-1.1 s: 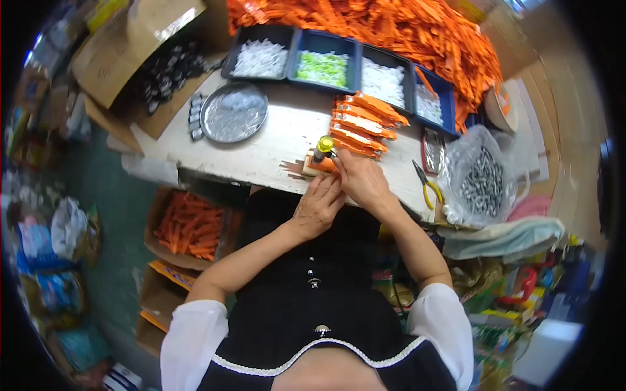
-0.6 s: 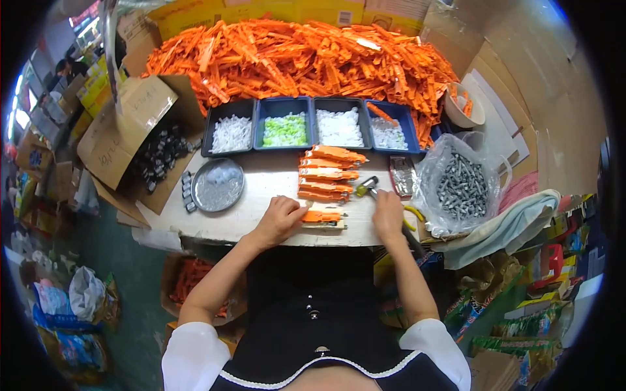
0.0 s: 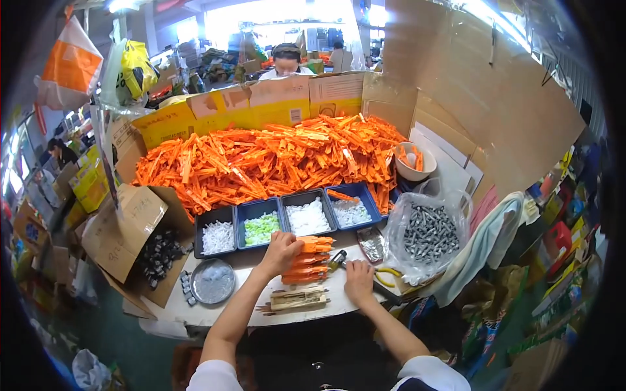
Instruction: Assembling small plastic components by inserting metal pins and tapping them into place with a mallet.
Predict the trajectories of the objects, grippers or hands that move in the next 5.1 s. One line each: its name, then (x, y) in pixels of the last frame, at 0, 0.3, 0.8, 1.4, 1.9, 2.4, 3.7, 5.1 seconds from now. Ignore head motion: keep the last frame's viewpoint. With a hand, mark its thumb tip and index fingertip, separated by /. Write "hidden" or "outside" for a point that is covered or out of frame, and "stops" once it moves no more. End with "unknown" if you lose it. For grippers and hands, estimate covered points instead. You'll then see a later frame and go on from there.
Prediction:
long orange plastic housing: hidden hidden hidden hidden (286, 204) (303, 295) (291, 297) (298, 296)
small black and silver component: (192, 301) (192, 301) (192, 301) (192, 301) (192, 301) (191, 298) hidden (282, 299)
left hand: (297, 249)/(300, 244) (299, 256)/(299, 249) (292, 256)/(289, 245) (188, 306)/(185, 301) (190, 303)/(187, 300) (197, 301)/(192, 295) (273, 288)/(272, 291) (280, 292)/(280, 294)
right hand: (351, 274)/(349, 265) (353, 274)/(351, 265) (356, 269)/(354, 259) (276, 204)/(274, 196) (290, 203)/(295, 207) (314, 299)/(311, 290) (299, 300)/(295, 292) (304, 300)/(301, 296)

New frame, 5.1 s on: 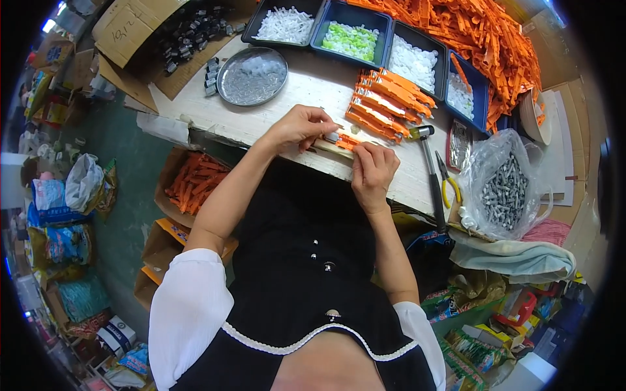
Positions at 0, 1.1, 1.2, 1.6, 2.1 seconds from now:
left hand: (335, 128)/(332, 130) (340, 42)/(342, 41) (337, 45)/(340, 44) (336, 42)/(341, 43) (342, 30)/(344, 27)
right hand: (358, 155)/(358, 148) (462, 152)/(465, 155) (454, 155)/(457, 156) (451, 149)/(449, 148) (449, 149)/(447, 145)

